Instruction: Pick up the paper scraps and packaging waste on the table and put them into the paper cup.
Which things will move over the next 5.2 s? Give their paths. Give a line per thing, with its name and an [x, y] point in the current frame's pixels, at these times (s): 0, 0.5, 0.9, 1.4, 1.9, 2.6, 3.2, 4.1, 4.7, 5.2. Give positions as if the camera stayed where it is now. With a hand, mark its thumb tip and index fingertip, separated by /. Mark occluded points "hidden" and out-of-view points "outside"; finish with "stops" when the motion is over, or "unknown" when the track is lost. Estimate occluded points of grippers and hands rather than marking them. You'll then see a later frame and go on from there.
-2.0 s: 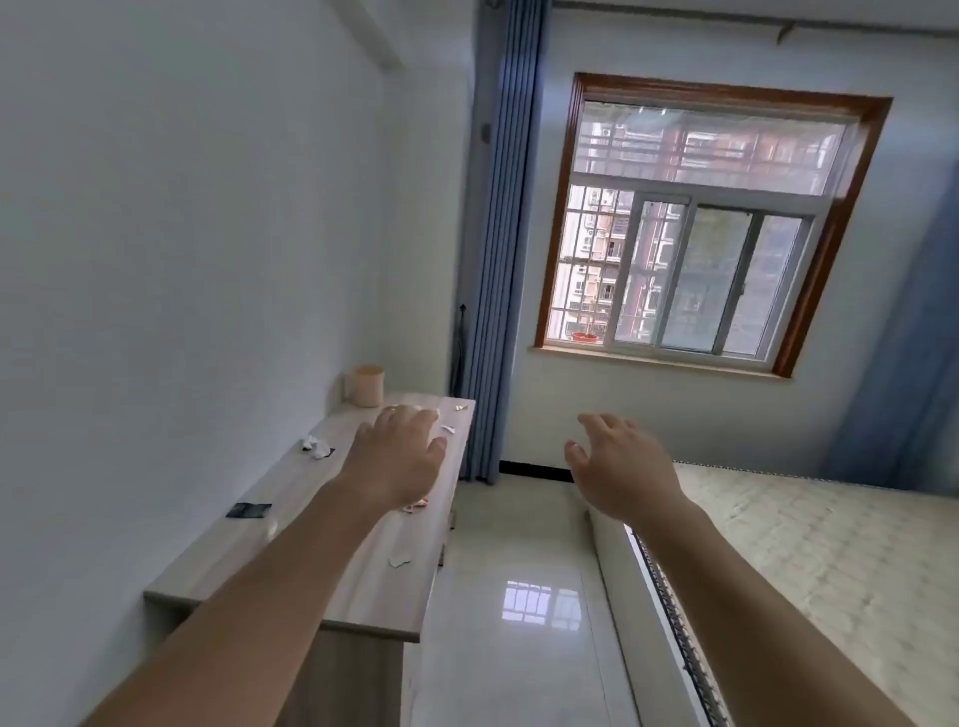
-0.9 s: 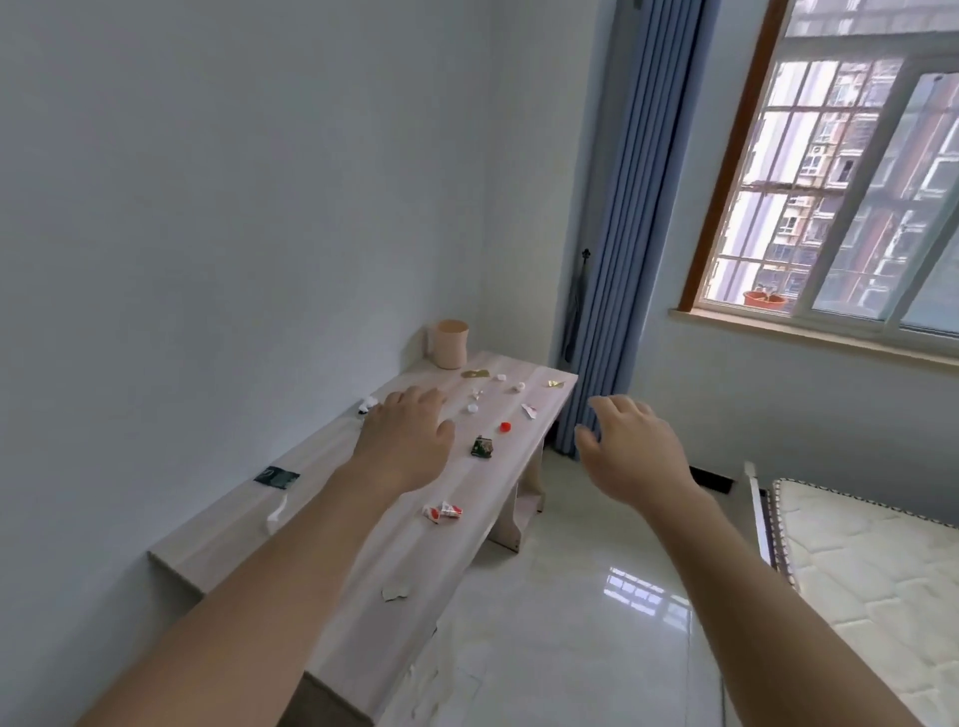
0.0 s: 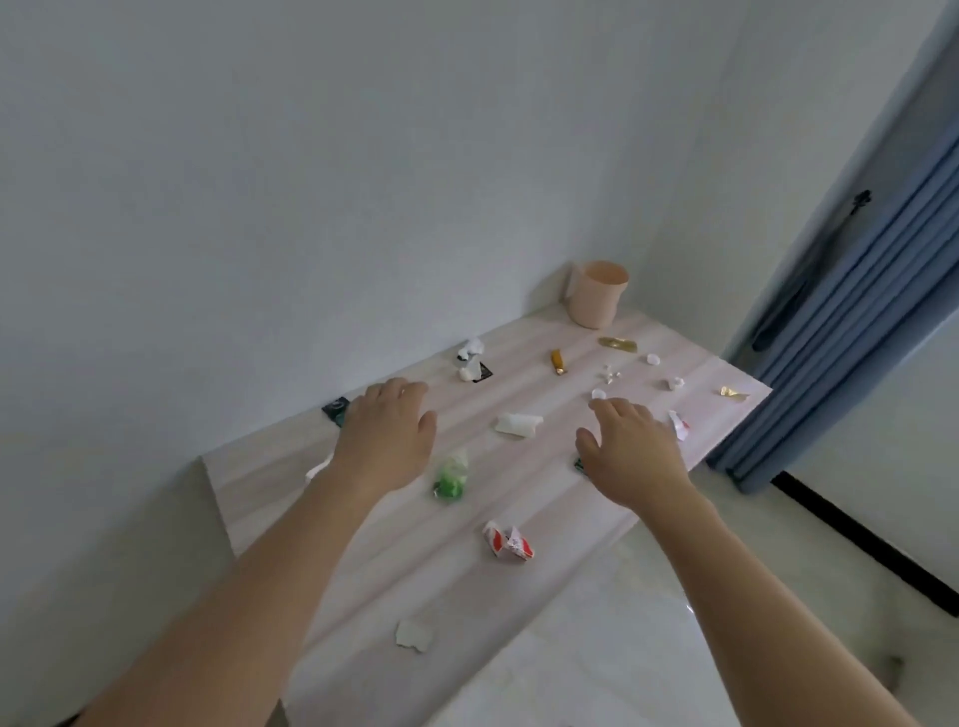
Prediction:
small gray paper scrap: [414, 636] [414, 636] [414, 636] [414, 628] [402, 608] hidden hidden hidden hidden hidden
red and white wrapper: [508, 543] [508, 543] [508, 543] [494, 548] [501, 564] hidden hidden hidden hidden hidden
twisted white tissue strip: [318, 469] [318, 469] [318, 469] [318, 469] [318, 469] [318, 469] [318, 469] [355, 507] [371, 490] [359, 453]
crumpled light green wrapper: [451, 477] [451, 477] [451, 477] [451, 477] [451, 477] [451, 477] [451, 477] [438, 472] [467, 440] [482, 436]
left hand: [429, 409]/[422, 387] [413, 479]/[391, 465] [410, 592]/[384, 584] [423, 636]/[408, 614] [401, 616]/[404, 605] [356, 542]/[358, 533] [346, 489]/[322, 452] [332, 490]/[342, 479] [365, 452]/[362, 444] [357, 420]/[340, 399]
right hand: [583, 424]/[593, 402] [547, 436]/[541, 418] [510, 514]/[501, 494] [501, 551]/[488, 540] [495, 550]/[503, 552] [459, 487]/[461, 480] [437, 484]/[436, 445] [435, 469]/[439, 464] [456, 434]/[456, 432] [489, 421]/[506, 402]

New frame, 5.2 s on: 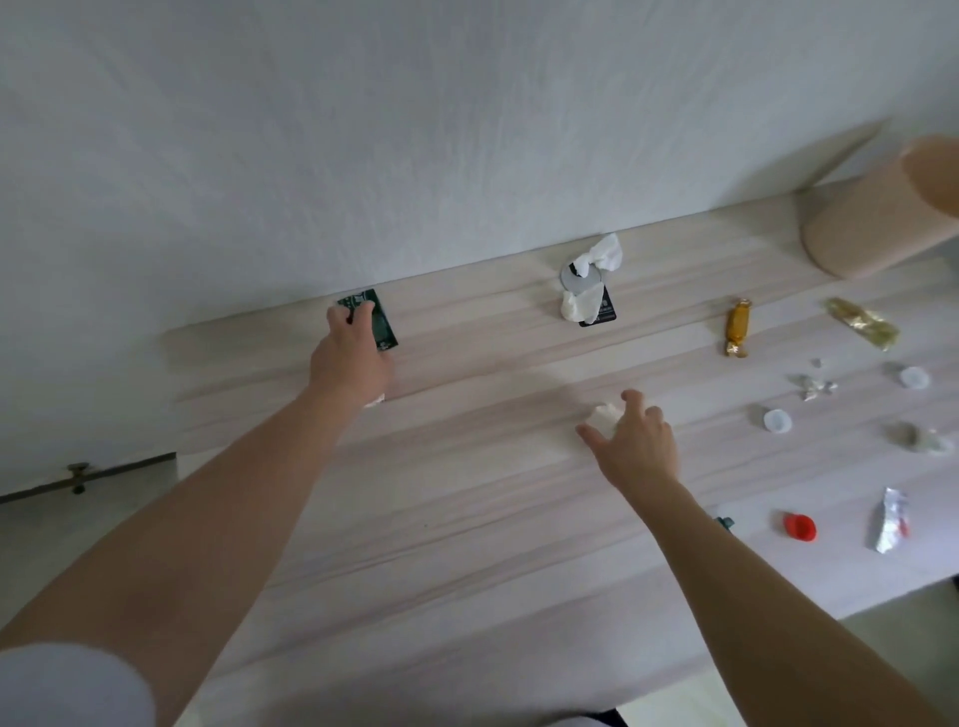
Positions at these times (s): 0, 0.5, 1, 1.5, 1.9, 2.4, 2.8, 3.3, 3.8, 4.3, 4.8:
twisted white tissue strip: [375, 400] [378, 409] [381, 449] hidden hidden hidden hidden hidden [922, 358] [898, 277] [896, 223]
crumpled light green wrapper: [561, 441] [585, 427] [549, 437] [566, 493] [656, 652] outside outside outside outside outside outside
flat dark green sachet: [372, 318] [399, 351] [396, 393] [413, 454] [446, 535] [627, 641] outside outside outside outside outside
folded white tissue: [604, 417] [577, 426] [524, 424] [552, 484] [680, 583] outside outside outside outside outside outside
left hand: [381, 352]/[367, 306] [389, 347]/[384, 341] [376, 391]/[379, 381] [399, 466]/[392, 456] [430, 581]/[424, 563] outside outside outside outside outside outside
right hand: [581, 427]/[624, 399] [571, 419]/[586, 426] [552, 440]/[549, 435] [561, 493]/[562, 488] [646, 636]/[654, 642] outside outside outside outside outside outside

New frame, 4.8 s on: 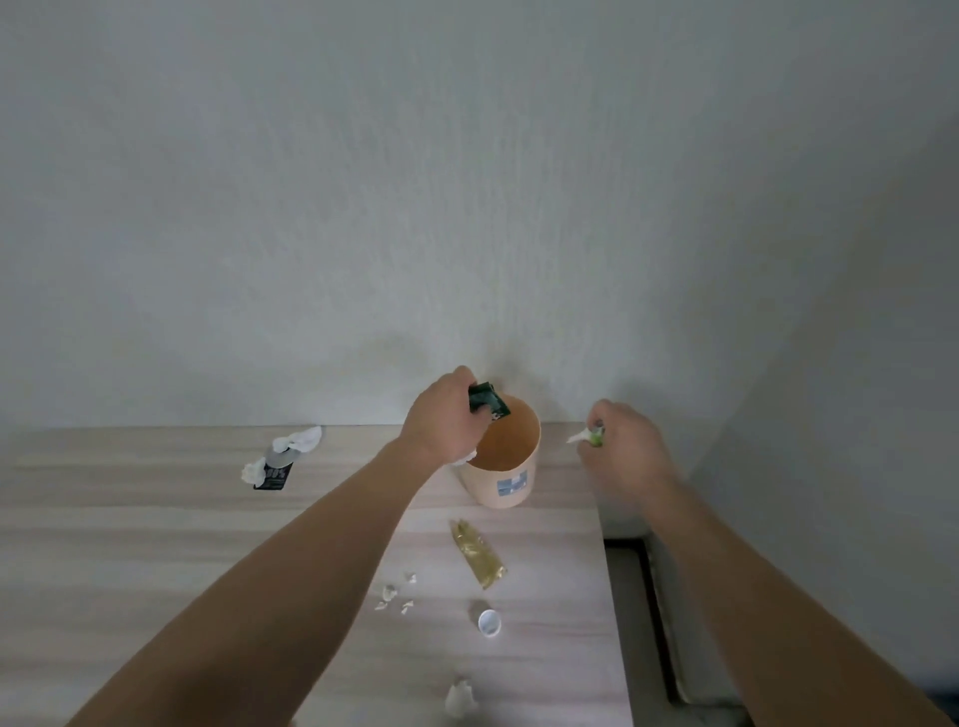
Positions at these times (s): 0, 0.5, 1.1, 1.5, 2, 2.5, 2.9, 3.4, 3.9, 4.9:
red and white wrapper: hidden hidden hidden hidden hidden hidden [489, 410] [493, 400] [492, 420] [488, 467]
crumpled light green wrapper: [596, 436] [624, 442] [615, 441] [559, 427] [509, 407] [486, 408] [482, 450] stops
flat dark green sachet: [487, 400] [511, 405] [488, 458] [488, 458] [488, 458] hidden hidden hidden hidden hidden
folded white tissue: [578, 438] [608, 440] [595, 441] [538, 430] [492, 411] [473, 451] hidden hidden hidden hidden
left hand: [481, 406]/[470, 400] [509, 403]/[506, 394] [484, 395]/[476, 362] [404, 397]/[399, 361] [311, 418]/[306, 388] [327, 409]/[321, 383] [319, 409]/[314, 384] [317, 413]/[311, 388] [316, 411]/[309, 384] [295, 464]/[288, 430]
right hand: [588, 442]/[591, 432] [617, 445]/[620, 437] [606, 447]/[611, 439] [549, 433]/[551, 424] [490, 414]/[499, 403] [473, 414]/[486, 389] [458, 410]/[482, 363] [482, 398]/[487, 394] [468, 413]/[481, 365] [477, 414]/[492, 376]

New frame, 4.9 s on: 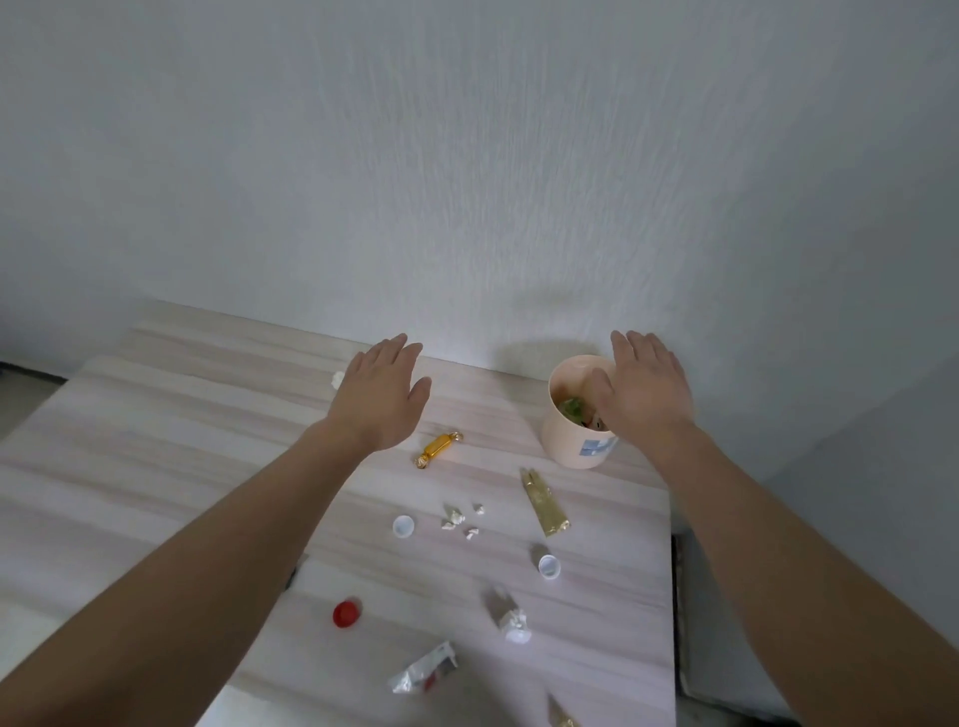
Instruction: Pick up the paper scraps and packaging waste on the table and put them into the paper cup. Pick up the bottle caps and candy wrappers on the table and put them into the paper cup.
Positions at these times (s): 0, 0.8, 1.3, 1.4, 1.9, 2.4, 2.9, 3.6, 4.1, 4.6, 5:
silver and red wrapper: [424, 669] [424, 669] [424, 669] [424, 669] [444, 662] [426, 673] hidden hidden hidden hidden hidden
small gold wrapper: [563, 718] [563, 718] [563, 718] [563, 718] outside [541, 717] [511, 698] hidden hidden [520, 622] [534, 627]
red bottle cap: [346, 613] [346, 613] [346, 613] [346, 613] [346, 613] [346, 613] [346, 613] [346, 613] [352, 613] [361, 596] [368, 579]
left hand: [420, 376]/[414, 344] [339, 537]/[351, 493] [406, 655]/[412, 608] [413, 670]/[418, 624] [431, 680]/[441, 649] [411, 657]/[418, 668] [353, 639]/[323, 667] [339, 621]/[334, 590] [358, 613]/[346, 609] [357, 602]/[359, 607] [374, 572]/[361, 590]
right hand: [601, 369]/[619, 336] [529, 580]/[563, 540] [572, 726]/[596, 678] outside/[595, 696] outside [569, 726]/outside [499, 686]/[509, 691] [501, 634]/[526, 611] [498, 633]/[516, 623] [524, 639]/[525, 626] [524, 622]/[538, 630]

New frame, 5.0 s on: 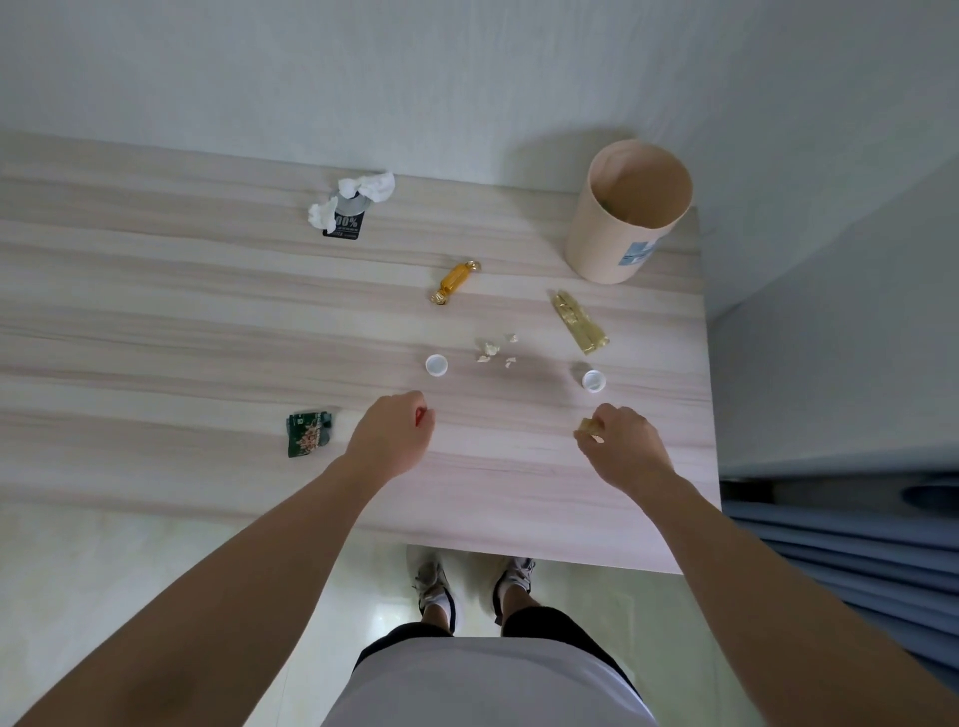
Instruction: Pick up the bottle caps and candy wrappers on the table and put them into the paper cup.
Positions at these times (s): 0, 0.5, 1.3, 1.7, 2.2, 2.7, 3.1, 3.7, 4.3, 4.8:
small gold wrapper: [595, 432] [606, 390] hidden hidden hidden hidden hidden hidden hidden hidden
red bottle cap: [420, 415] [428, 396] [440, 370] hidden hidden hidden hidden hidden hidden hidden
left hand: [424, 408]/[414, 427] [441, 365]/[433, 354] [445, 373]/[434, 370] [434, 372]/[423, 388] [418, 362]/[402, 392] [414, 323]/[414, 336] [436, 292]/[441, 287] [464, 285]/[460, 258] [469, 276]/[460, 276] [473, 280]/[467, 271]
right hand: [585, 430]/[598, 435] [586, 380]/[611, 377] [590, 384]/[597, 383] [595, 398]/[597, 398] [607, 414]/[602, 416] [602, 360]/[605, 377] [606, 334]/[599, 308] [570, 318]/[574, 289] [575, 312]/[567, 320] [579, 305]/[581, 315]

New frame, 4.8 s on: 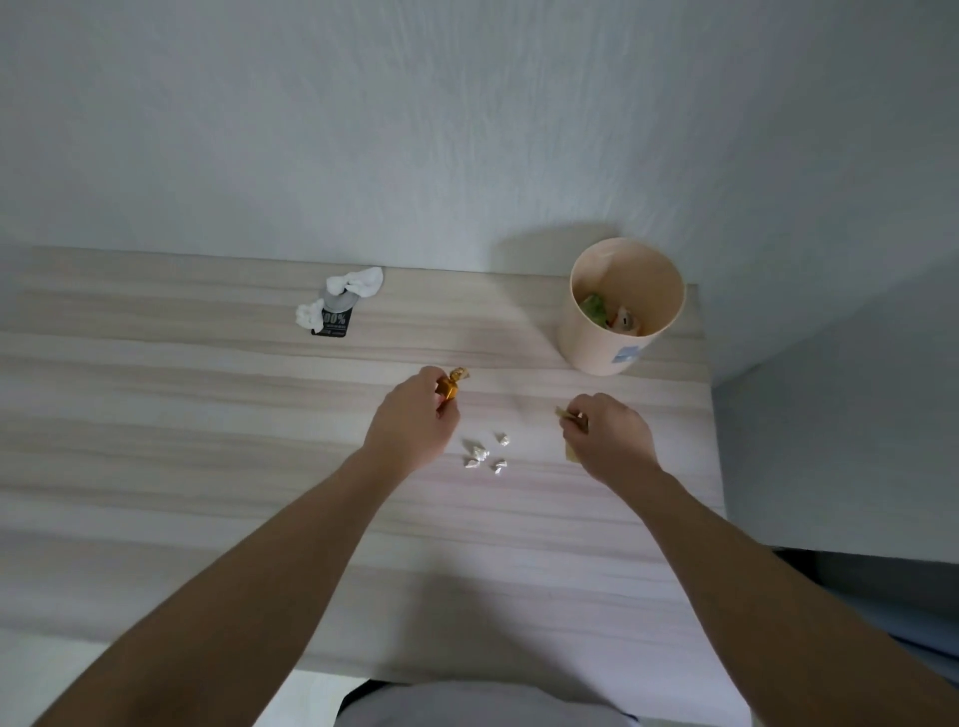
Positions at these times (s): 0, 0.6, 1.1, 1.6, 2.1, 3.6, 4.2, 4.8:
orange twisted candy wrapper: [450, 385] [465, 349] [546, 285] [676, 241] [673, 243] [639, 311] hidden hidden
long flat gold wrapper: [571, 429] [613, 411] [727, 380] [862, 330] [823, 288] [672, 245] [598, 300] [598, 300]
left hand: [451, 397]/[446, 384] [462, 367]/[458, 354] [544, 303]/[536, 285] [677, 255]/[648, 254] [666, 239]/[649, 229] [482, 220]/[454, 149] [411, 235]/[400, 180] [405, 265]/[391, 220]
right hand: [567, 416]/[571, 426] [614, 428]/[624, 438] [732, 405]/[747, 410] [859, 360]/[905, 367] [822, 314]/[867, 310] [673, 255]/[686, 258] [613, 249]/[628, 206] [642, 240]/[662, 185]

